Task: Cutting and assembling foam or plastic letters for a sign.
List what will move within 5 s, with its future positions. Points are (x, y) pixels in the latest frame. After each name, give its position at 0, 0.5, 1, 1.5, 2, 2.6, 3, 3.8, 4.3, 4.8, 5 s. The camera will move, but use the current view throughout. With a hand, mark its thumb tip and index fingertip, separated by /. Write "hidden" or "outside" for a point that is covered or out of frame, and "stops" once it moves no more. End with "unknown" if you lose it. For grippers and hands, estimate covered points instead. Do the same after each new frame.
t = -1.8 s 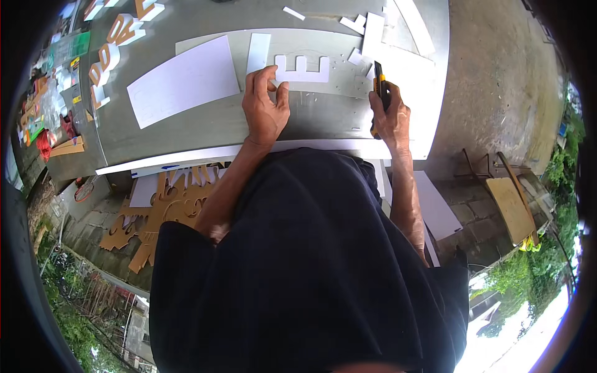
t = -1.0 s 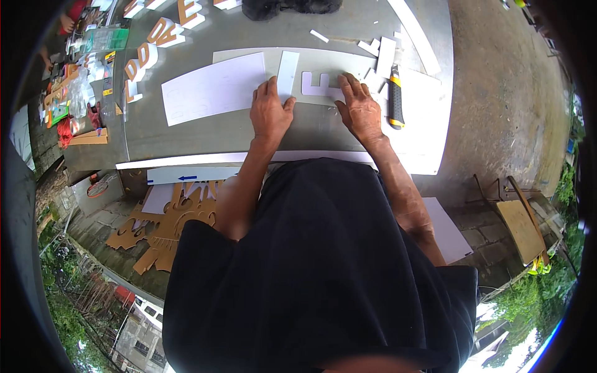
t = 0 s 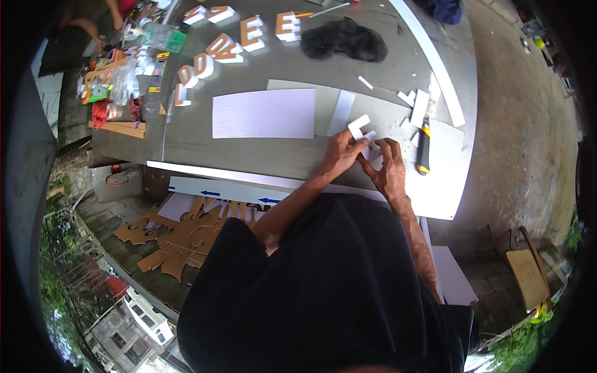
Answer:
flat white foam letter E: (366, 140) (367, 136) (381, 136) (382, 125) (377, 107) (360, 116) (354, 127) (375, 153) (380, 156) hidden hidden
3D letter E with brown face and white sides: (252, 34) (252, 34) (256, 28) (258, 49) (323, 107) (352, 117) (349, 128) (368, 152) (366, 155) (355, 139) (360, 141)
left hand: (365, 139)/(365, 131) (356, 120)/(352, 123) (276, 37)/(246, 27) (251, 56)/(236, 43) (324, 113)/(323, 99) (348, 121)/(360, 105) (351, 134)/(362, 115) (349, 144)/(384, 150) (344, 151)/(389, 149) (354, 151)/(357, 131) (355, 148)/(361, 129)
right hand: (363, 160)/(378, 141) (364, 154)/(376, 139) (379, 155)/(392, 137) (381, 145)/(397, 127) (388, 125)/(394, 114) (361, 154)/(361, 131) (361, 174)/(377, 120) (375, 183)/(379, 124) (368, 192)/(387, 123) (393, 144)/(381, 140) (387, 143)/(378, 140)

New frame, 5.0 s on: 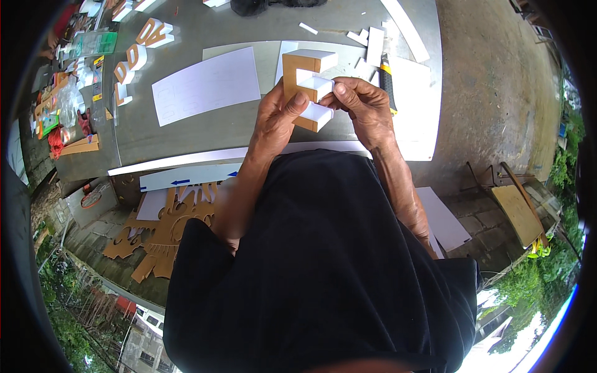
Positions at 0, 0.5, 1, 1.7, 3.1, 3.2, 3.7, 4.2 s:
3D letter E with brown face and white sides: (308, 89) (312, 93) (319, 96) (333, 105) (343, 107) (343, 108) (361, 101) (346, 92)
left hand: (304, 97)/(310, 76) (305, 94)/(315, 78) (313, 95)/(322, 82) (333, 118)/(323, 73) (352, 130)/(341, 80) (353, 134)/(340, 80) (347, 141)/(319, 80) (333, 110)/(315, 82)
right hand: (342, 86)/(331, 85) (341, 94)/(334, 85) (342, 99)/(339, 87) (363, 95)/(359, 77) (358, 107)/(354, 85) (363, 102)/(358, 83) (406, 92)/(382, 84) (380, 75)/(362, 75)

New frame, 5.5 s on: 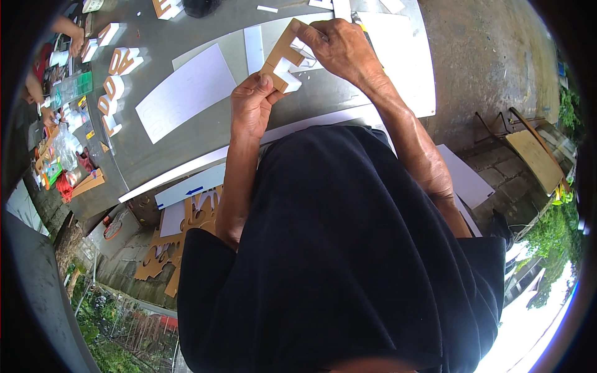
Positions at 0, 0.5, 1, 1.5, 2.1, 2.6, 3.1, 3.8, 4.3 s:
3D letter E with brown face and white sides: (287, 58) (291, 81) (280, 73) (296, 80) (292, 82) (298, 93) (308, 101) (321, 113) (322, 115)
left hand: (265, 75)/(275, 72) (288, 78)/(286, 47) (280, 78)/(267, 47) (295, 82)/(282, 49) (293, 88)/(274, 49) (287, 97)/(287, 54) (293, 102)/(305, 75) (313, 124)/(312, 76) (303, 116)/(323, 88)
right hand: (289, 33)/(305, 34) (284, 53)/(287, 48) (313, 121)/(314, 81) (328, 112)/(308, 94) (329, 101)/(322, 79) (336, 73)/(327, 44) (326, 81)/(323, 58) (340, 97)/(335, 68) (337, 94)/(334, 71)

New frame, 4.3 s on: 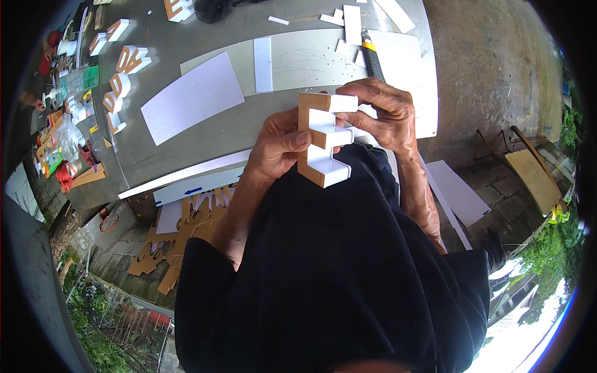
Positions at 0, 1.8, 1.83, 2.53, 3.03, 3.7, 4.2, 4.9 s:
black and yellow utility knife: (372, 62) (372, 60) (372, 60) (357, 81) (346, 83) (335, 84) stops
flat white foam letter E: (352, 136) hidden hidden hidden hidden (299, 62) stops
3D letter E with brown face and white sides: (325, 138) (297, 83) (294, 79) (293, 70) (295, 71) (248, 49) stops
left hand: (306, 138)/(327, 110) (297, 86)/(287, 57) (296, 83)/(286, 55) (294, 78)/(289, 53) (303, 83)/(290, 51) (306, 65)/(295, 52) (313, 69)/(302, 56) (311, 69)/(302, 56)
right hand: (341, 118)/(339, 95) (354, 74)/(361, 61) (355, 73)/(364, 60) (360, 96)/(360, 80) (344, 91)/(347, 85) (330, 93)/(340, 82) (329, 93)/(337, 82) (328, 92)/(336, 81)

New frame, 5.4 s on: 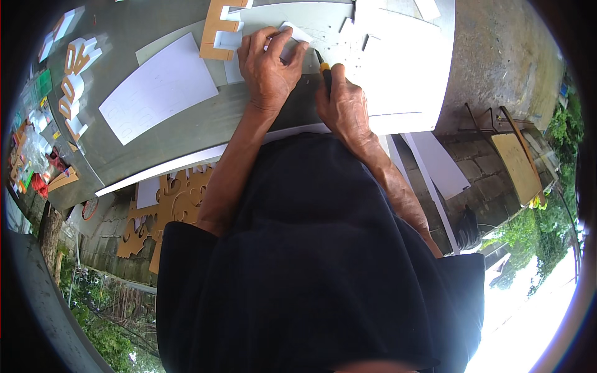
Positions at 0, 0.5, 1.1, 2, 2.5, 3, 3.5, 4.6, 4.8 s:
black and yellow utility knife: (326, 78) (355, 84) (352, 83) (368, 60) stops
flat white foam letter E: (291, 40) (280, 49) (278, 47) (286, 38) (302, 28) (274, 50) (212, 99) (236, 115) (245, 121)
3D letter E with brown face and white sides: (221, 26) (221, 26) (221, 26) (226, 14) (177, 69) (200, 81) (202, 101) (224, 117) (230, 123)
left hand: (304, 44)/(294, 30) (254, 65)/(258, 50) (267, 80)/(270, 63) (244, 22)/(203, 1) (150, 85)/(177, 53) (191, 86)/(201, 57) (206, 108)/(214, 73) (207, 143)/(242, 79) (222, 153)/(250, 90)
right hand: (323, 86)/(332, 79) (349, 88)/(355, 81) (346, 87)/(352, 79) (292, 71)/(296, 53) (294, 54)/(299, 44) (283, 92)/(281, 75) (225, 144)/(215, 120) (237, 114)/(218, 77) (240, 108)/(226, 84)

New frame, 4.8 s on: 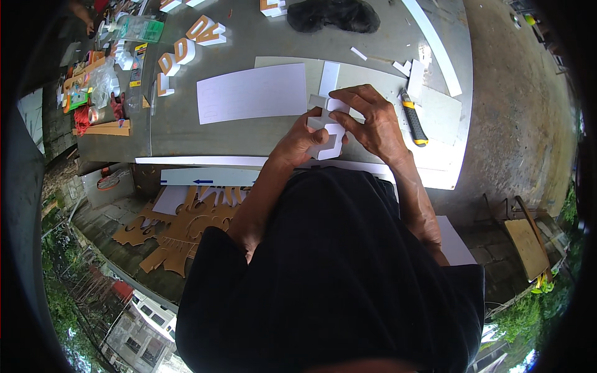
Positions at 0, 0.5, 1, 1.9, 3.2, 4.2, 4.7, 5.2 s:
flat white foam letter E: (335, 128) (344, 134) (345, 136) (345, 137) (333, 105) hidden hidden hidden
3D letter E with brown face and white sides: (324, 126) (333, 128) (333, 134) (332, 133) (313, 103) (250, 18) stops
3D letter E with brown face and white sides: (273, 5) (273, 5) (273, 5) (273, 5) (273, 5) (273, 5) (273, 5) outside
left hand: (319, 136)/(339, 114) (334, 136)/(350, 122) (320, 123)/(347, 123) (335, 130)/(347, 120) (325, 119)/(301, 80) (262, 26)/(236, 15) (261, 25)/(234, 18) (260, 25)/(234, 20)
right hand: (337, 116)/(336, 96) (346, 119)/(345, 98) (348, 120)/(349, 101) (346, 121)/(349, 103) (345, 103)/(342, 94) (357, 111)/(359, 105) (289, 27)/(285, 15) outside

